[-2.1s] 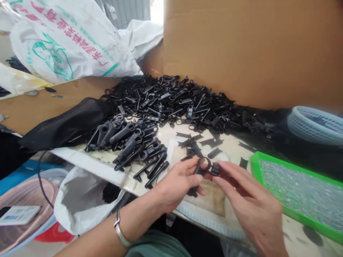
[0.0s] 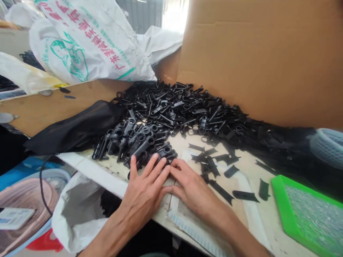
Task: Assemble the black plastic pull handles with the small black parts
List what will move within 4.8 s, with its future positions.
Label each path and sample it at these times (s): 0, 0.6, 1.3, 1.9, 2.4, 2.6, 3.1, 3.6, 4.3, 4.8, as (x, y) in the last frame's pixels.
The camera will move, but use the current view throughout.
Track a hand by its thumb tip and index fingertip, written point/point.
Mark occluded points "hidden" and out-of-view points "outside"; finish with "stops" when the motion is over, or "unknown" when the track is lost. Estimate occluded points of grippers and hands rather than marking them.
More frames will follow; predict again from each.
black plastic pull handle: hidden hidden (203, 174) (189, 188) (196, 203) (198, 204) (200, 210) (201, 211) (180, 188) hidden
small black ribbed ring: hidden hidden hidden (220, 177) (228, 216) (225, 218) (206, 194) (206, 201) (184, 185) hidden
left hand: (166, 183)/(171, 169) (158, 178)/(167, 173) (203, 183)/(208, 169) (199, 190)/(198, 173) (206, 207)/(205, 187) (209, 211)/(207, 189) (217, 224)/(223, 191) (212, 222)/(218, 212) (178, 194)/(186, 174) (141, 167)/(154, 156)
right hand: (170, 182)/(163, 173) (203, 143)/(206, 143) (213, 167)/(219, 182) (219, 174)/(209, 172) (240, 214)/(217, 205) (230, 223)/(217, 208) (210, 199)/(209, 191) (217, 216)/(207, 201) (199, 184)/(191, 191) (229, 152)/(224, 149)

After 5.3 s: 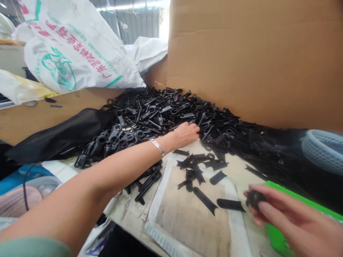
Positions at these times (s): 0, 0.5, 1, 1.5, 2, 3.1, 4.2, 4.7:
black plastic pull handle: hidden (213, 131) (180, 229) (188, 234) (184, 218) (182, 224) (191, 225) (152, 188)
small black ribbed ring: (255, 198) (238, 204) (219, 210) (199, 217) (191, 215) (195, 210) (197, 223) hidden
left hand: (193, 136)/(193, 139) (209, 134)/(207, 133) (197, 246)/(200, 221) outside/(220, 224) (196, 227)/(205, 217) (192, 206)/(208, 216) (193, 228)/(204, 208) (147, 194)/(168, 179)

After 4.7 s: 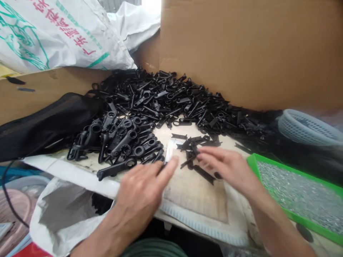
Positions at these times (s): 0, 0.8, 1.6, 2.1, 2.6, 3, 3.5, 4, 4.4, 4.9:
black plastic pull handle: hidden hidden (209, 109) (214, 178) (191, 184) (192, 183) (196, 184) (198, 191) (191, 195) (196, 194)
small black ribbed ring: hidden (237, 155) (255, 172) (225, 178) (196, 184) (213, 175) (203, 176) (204, 181) (200, 190) (200, 191)
left hand: (158, 175)/(176, 158) (184, 129)/(181, 133) (206, 110)/(206, 109) (214, 178)/(215, 165) (195, 190)/(205, 169) (201, 185)/(205, 166) (198, 195)/(203, 170) (201, 206)/(205, 176) (196, 203)/(207, 184) (192, 202)/(204, 184)
right hand: (202, 155)/(196, 152) (242, 153)/(233, 149) (262, 172)/(251, 164) unknown

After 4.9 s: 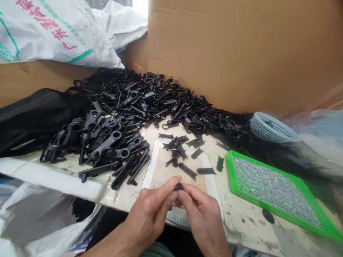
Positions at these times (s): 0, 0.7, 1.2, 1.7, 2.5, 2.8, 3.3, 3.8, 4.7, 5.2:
black plastic pull handle: hidden (170, 125) (170, 125) (170, 125) (170, 125) (170, 125) (170, 125) (168, 126) (166, 170) (161, 181)
left hand: (172, 197)/(183, 179) (93, 142)/(104, 132) (97, 144)/(101, 130) (144, 179)/(153, 173) (144, 180)/(152, 173) (142, 179)/(150, 172) (140, 180)/(148, 173) (141, 181)/(149, 174) (173, 169)/(177, 166) (167, 172)/(173, 168)
right hand: (179, 191)/(171, 195) (167, 156)/(165, 146) (211, 130)/(211, 129) (198, 182)/(188, 175) unknown

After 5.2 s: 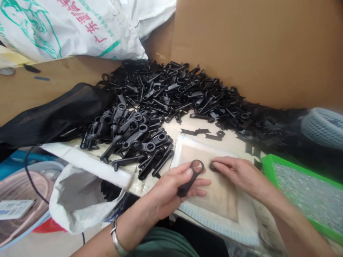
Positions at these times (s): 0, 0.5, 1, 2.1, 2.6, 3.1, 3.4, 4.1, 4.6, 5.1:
small black ribbed ring: (213, 166) (211, 166) (196, 171) hidden hidden hidden hidden hidden hidden hidden
black plastic pull handle: (200, 116) (200, 116) (200, 116) (198, 115) (201, 143) (193, 152) (186, 149) (190, 170) (191, 177) (189, 172)
left hand: (197, 170)/(202, 167) (197, 178)/(201, 166) (198, 184)/(205, 165) (158, 145)/(163, 136) (168, 145)/(171, 137) (182, 148)/(184, 134) (196, 148)/(198, 147) (204, 172)/(201, 162) (203, 176)/(202, 163) (209, 174)/(203, 157)
right hand: (216, 161)/(212, 165) (209, 171)/(205, 165) (197, 175)/(191, 168) (201, 119)/(198, 120) (202, 140)/(207, 149) (192, 158)/(199, 169) (208, 132)/(209, 139) (209, 163)/(209, 169) (214, 168)/(212, 159) unknown

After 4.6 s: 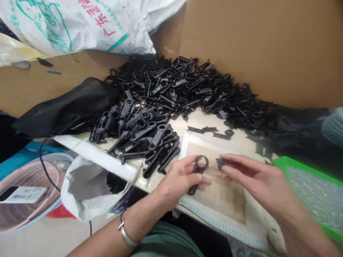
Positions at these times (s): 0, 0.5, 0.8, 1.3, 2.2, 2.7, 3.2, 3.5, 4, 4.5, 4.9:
black plastic pull handle: (197, 174) (192, 171) (199, 172) (201, 169) (202, 157) hidden hidden hidden hidden hidden hidden
small black ribbed ring: (221, 163) (218, 165) (216, 166) (206, 161) (203, 163) hidden hidden hidden hidden hidden hidden
black plastic pull handle: hidden hidden hidden hidden hidden (211, 108) (217, 139) (199, 164) (194, 173) (194, 174) (197, 178)
small black ribbed ring: (229, 133) (229, 133) (229, 133) (229, 133) (229, 133) (229, 133) (229, 133) (229, 133) (232, 135) (239, 136) (216, 167)
left hand: (210, 175)/(209, 162) (218, 173)/(210, 155) (206, 159)/(216, 161) (207, 168)/(207, 151) (200, 168)/(199, 149) (142, 132)/(145, 119) (185, 152)/(190, 133) (208, 158)/(207, 157) (208, 177)/(205, 162) (205, 176)/(199, 161) (210, 181)/(203, 165)

